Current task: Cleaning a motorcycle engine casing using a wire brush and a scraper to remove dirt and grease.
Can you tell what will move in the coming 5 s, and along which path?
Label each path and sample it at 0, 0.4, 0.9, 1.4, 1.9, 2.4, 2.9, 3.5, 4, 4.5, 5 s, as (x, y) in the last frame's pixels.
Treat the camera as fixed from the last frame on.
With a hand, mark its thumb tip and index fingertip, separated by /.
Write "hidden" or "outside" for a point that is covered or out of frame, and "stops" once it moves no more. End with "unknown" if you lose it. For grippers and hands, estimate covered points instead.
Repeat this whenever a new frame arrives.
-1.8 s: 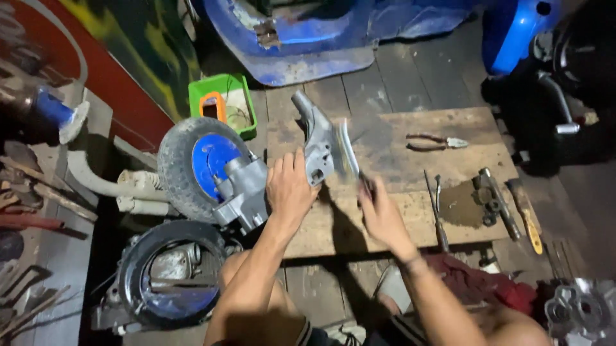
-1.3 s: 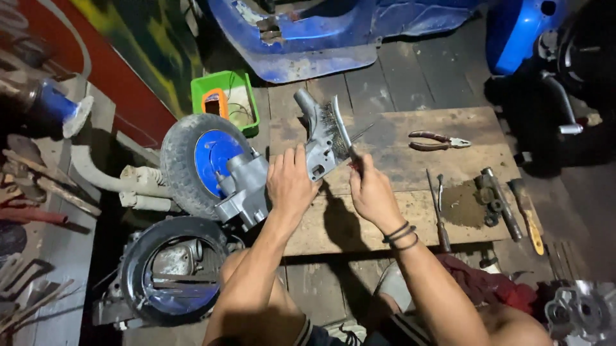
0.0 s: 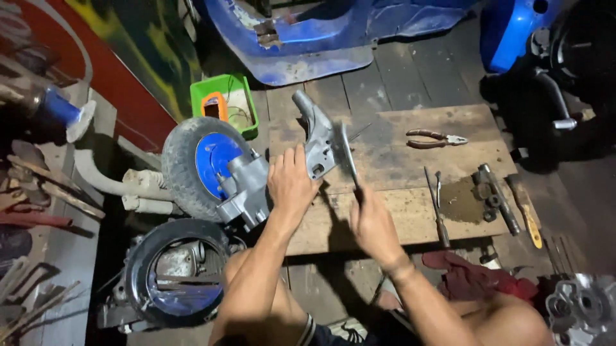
wire brush with red handle: (351, 168) (355, 177) (356, 167) (351, 151) (357, 173) (359, 191) (350, 159) (360, 133) (370, 191) (366, 183) (379, 196)
right hand: (352, 202)/(353, 175) (361, 213)/(360, 190) (359, 201)/(364, 180) (358, 184)/(363, 171) (366, 211)/(368, 189) (370, 233)/(370, 214) (356, 195)/(356, 175) (369, 172)/(369, 151) (387, 234)/(380, 207) (373, 220)/(375, 199) (389, 237)/(389, 216)

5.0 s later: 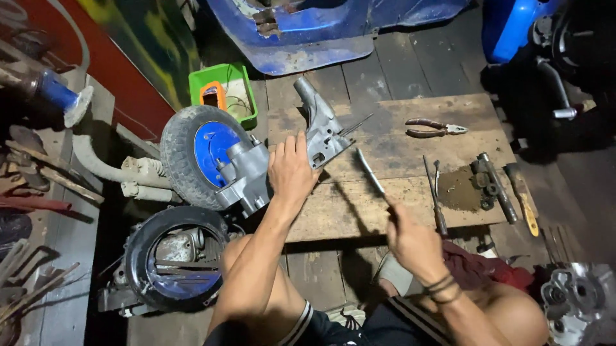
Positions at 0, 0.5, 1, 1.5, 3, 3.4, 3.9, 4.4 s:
grey metal engine casing: (274, 159) (274, 159) (285, 172) (299, 177) (293, 154) (303, 167) (304, 184) (300, 191)
wire brush with red handle: (376, 185) (394, 188) (384, 168) (424, 171) (465, 178) (457, 173) (436, 180) (419, 187)
left hand: (316, 172)/(301, 134) (313, 168)/(301, 133) (322, 182)/(319, 148) (339, 184)/(340, 168) (299, 176)/(297, 134) (302, 183)/(305, 165) (285, 197)/(298, 192) (294, 218)/(297, 214)
right hand: (386, 225)/(386, 205) (404, 216)/(405, 194) (396, 202)/(396, 183) (438, 206)/(437, 182) (457, 219)/(472, 194) (452, 217)/(469, 192) (436, 222)/(449, 196) (428, 227)/(435, 200)

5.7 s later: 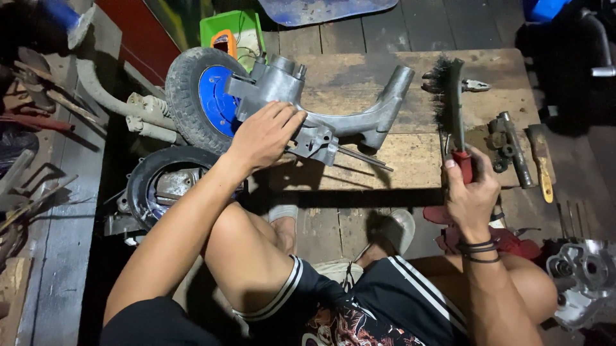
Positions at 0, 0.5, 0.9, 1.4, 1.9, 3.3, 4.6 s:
grey metal engine casing: (300, 115) (300, 113) (300, 118) (300, 126) (299, 127) (302, 116) (312, 104)
wire brush with red handle: (456, 120) (450, 121) (458, 117) (482, 112) (483, 114) (446, 123) (445, 133)
left hand: (297, 134)/(302, 112) (295, 128)/(307, 113) (303, 156)/(311, 148) (306, 171)/(309, 167) (299, 173)/(311, 167) (302, 148)/(313, 139) (327, 158)/(321, 113)
right hand: (451, 161)/(463, 148) (447, 163)/(460, 150) (450, 161)/(464, 146) (461, 156)/(479, 143) (466, 156)/(478, 146) (443, 159)/(455, 142) (451, 158)/(460, 152)

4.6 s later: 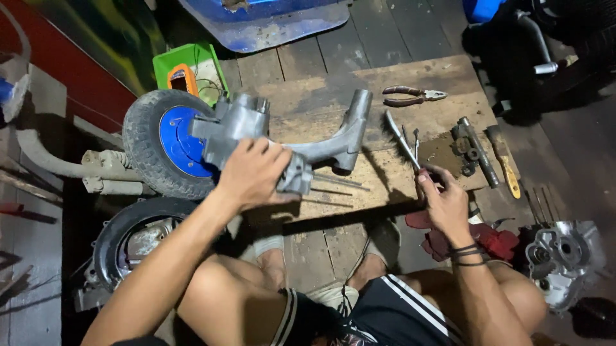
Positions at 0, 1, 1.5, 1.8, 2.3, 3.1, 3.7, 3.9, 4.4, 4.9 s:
grey metal engine casing: (275, 146) (268, 157) (264, 156) (264, 153) (264, 152) stops
wire brush with red handle: (409, 154) (451, 87) (376, 87) (374, 93) (375, 98) (360, 110) (375, 102) (352, 119) (365, 110) (385, 94)
left hand: (299, 197)/(286, 153) (278, 205)/(285, 196) (278, 206)/(285, 197) (279, 202)/(285, 196) (277, 208)/(285, 199) (279, 208)/(285, 196) (280, 208)/(283, 193) stops
right hand: (419, 178)/(427, 169) (495, 35)/(513, 36) (421, 16)/(433, 14) (418, 31)/(424, 23) (409, 37)/(431, 34) (406, 57)/(437, 55) (379, 88)/(398, 81) (373, 85)/(392, 76) (397, 61)/(411, 50) (420, 50)/(434, 41)

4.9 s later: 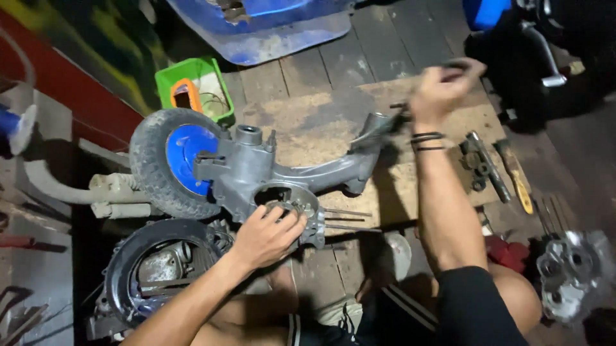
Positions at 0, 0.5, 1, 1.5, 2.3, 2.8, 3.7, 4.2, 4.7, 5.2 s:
wire brush with red handle: (400, 115) (364, 136) (381, 131) (397, 115) (372, 131) (366, 138) (364, 140) (394, 121) (375, 132) (372, 138)
right hand: (436, 72)/(452, 63) (382, 96)/(414, 82) (405, 86)/(424, 72) (432, 66)/(450, 50) (395, 86)/(430, 73) (388, 99)/(423, 87) (386, 96)/(418, 87) (434, 76)/(466, 67) (407, 87)/(440, 75) (392, 104)/(427, 91)

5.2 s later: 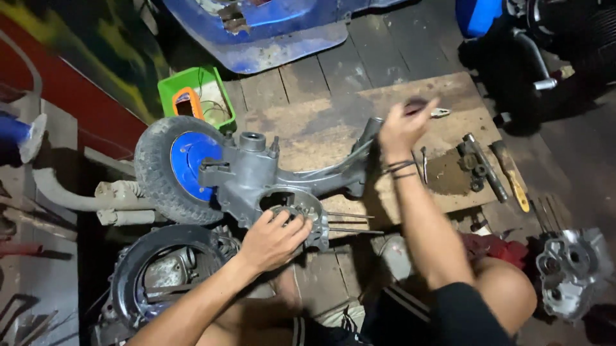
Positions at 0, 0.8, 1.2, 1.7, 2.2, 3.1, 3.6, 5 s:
grey metal engine casing: (284, 179) (283, 177) (282, 177) (282, 179) (284, 183) (290, 157) (314, 132) (314, 169)
wire brush with red handle: (372, 140) (378, 128) (402, 114) (369, 144) (491, 107) (505, 192) (521, 169) (545, 169)
left hand: (306, 240)/(307, 222) (306, 238)/(306, 223) (302, 240)/(305, 223) (301, 240)/(305, 217) (300, 229)/(307, 213) (279, 175)/(290, 142) (293, 130)/(309, 126) (301, 137)/(316, 125)
right hand: (391, 107)/(425, 95) (411, 82)/(444, 75) (434, 71)/(446, 57) (394, 108)/(406, 104) (609, 78)/(614, 73) (500, 140)/(515, 129) (549, 138)/(582, 117) (558, 197)/(553, 195)

